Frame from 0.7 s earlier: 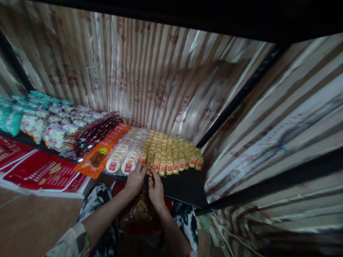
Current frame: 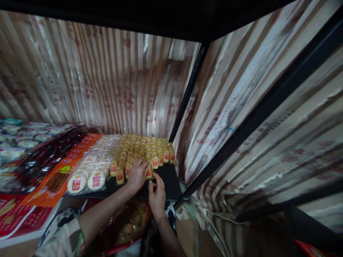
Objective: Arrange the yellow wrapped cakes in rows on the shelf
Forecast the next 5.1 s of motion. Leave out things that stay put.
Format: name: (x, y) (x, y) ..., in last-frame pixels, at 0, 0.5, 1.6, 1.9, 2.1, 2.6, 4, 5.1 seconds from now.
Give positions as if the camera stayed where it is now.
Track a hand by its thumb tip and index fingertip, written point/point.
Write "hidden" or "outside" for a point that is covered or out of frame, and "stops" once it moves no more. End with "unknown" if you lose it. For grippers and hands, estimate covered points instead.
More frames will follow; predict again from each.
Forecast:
yellow wrapped cake: (150, 171) (166, 157) hidden hidden (161, 160) stops
yellow wrapped cake: (120, 176) (120, 176) (120, 176) (120, 176) (120, 176) (120, 173) (167, 170) (173, 160)
left hand: (146, 168)/(150, 165) (167, 159)/(169, 158) (168, 165)/(170, 163) (169, 168)/(171, 165) (166, 175)/(169, 171) (124, 185)/(125, 173) (164, 177)/(164, 171) (174, 162)/(175, 156)
right hand: (152, 182)/(152, 174) (168, 174)/(168, 165) (166, 170)/(166, 163) (166, 170)/(166, 163) (168, 171)/(165, 163) (139, 178)/(134, 174) (167, 178)/(171, 172) (169, 172)/(173, 164)

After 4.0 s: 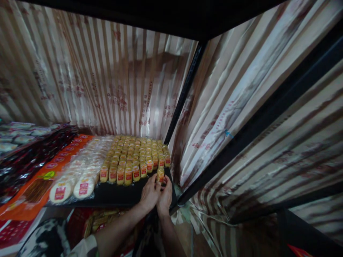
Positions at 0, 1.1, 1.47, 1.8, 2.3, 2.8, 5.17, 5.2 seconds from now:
yellow wrapped cake: (161, 174) (168, 162) stops
left hand: (157, 183)/(158, 175) (169, 165)/(169, 159) (167, 167)/(171, 164) (168, 167)/(170, 164) (169, 170)/(169, 165) (144, 201)/(151, 196) (100, 233)/(105, 230) (100, 233)/(105, 230)
right hand: (160, 183)/(165, 176) (164, 176)/(168, 167) (164, 176)/(166, 166) (163, 176)/(165, 167) (162, 177)/(165, 168) (164, 178)/(165, 169) (120, 221)/(117, 221) (119, 220)/(116, 221)

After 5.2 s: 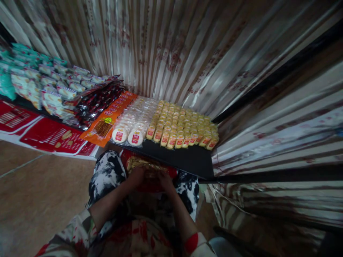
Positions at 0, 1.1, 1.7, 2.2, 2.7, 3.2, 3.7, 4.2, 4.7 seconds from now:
yellow wrapped cake: hidden (159, 177) (165, 175) (167, 178) (172, 175) (188, 165) (207, 148) (209, 144) (206, 144)
left hand: (145, 174)/(148, 174) (148, 179)/(153, 175) (162, 184)/(160, 175) (156, 183)/(162, 182) (161, 171)/(171, 172) (187, 162)/(190, 154) (208, 148)/(214, 145) (212, 144)/(216, 143) (210, 151)/(212, 150)
right hand: (158, 172)/(155, 171) (169, 182)/(166, 174) (175, 181)/(174, 172) (183, 185)/(177, 174) (179, 181)/(177, 172) (194, 172)/(195, 166) (208, 166)/(209, 156) (206, 159)/(209, 149) (203, 158)/(204, 148)

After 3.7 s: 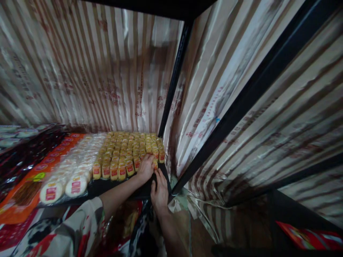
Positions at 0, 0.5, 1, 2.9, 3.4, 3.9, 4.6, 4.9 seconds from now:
yellow wrapped cake: hidden hidden hidden hidden (117, 222) (111, 219) (127, 206) (137, 200)
left hand: (152, 164)/(156, 158) (156, 157)/(160, 155) (157, 165)/(160, 163) unknown
right hand: (155, 181)/(155, 170) (157, 174)/(157, 163) (155, 174)/(154, 164) unknown

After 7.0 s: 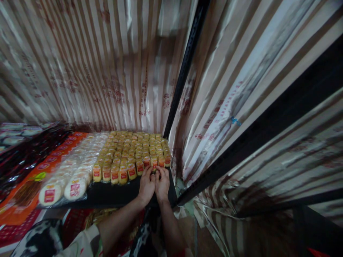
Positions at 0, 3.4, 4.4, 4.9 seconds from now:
yellow wrapped cake: hidden (110, 220) (115, 223) (130, 206)
left hand: (152, 176)/(155, 168) (106, 229)/(104, 230) (104, 225)/(102, 234) (125, 201)/(120, 197)

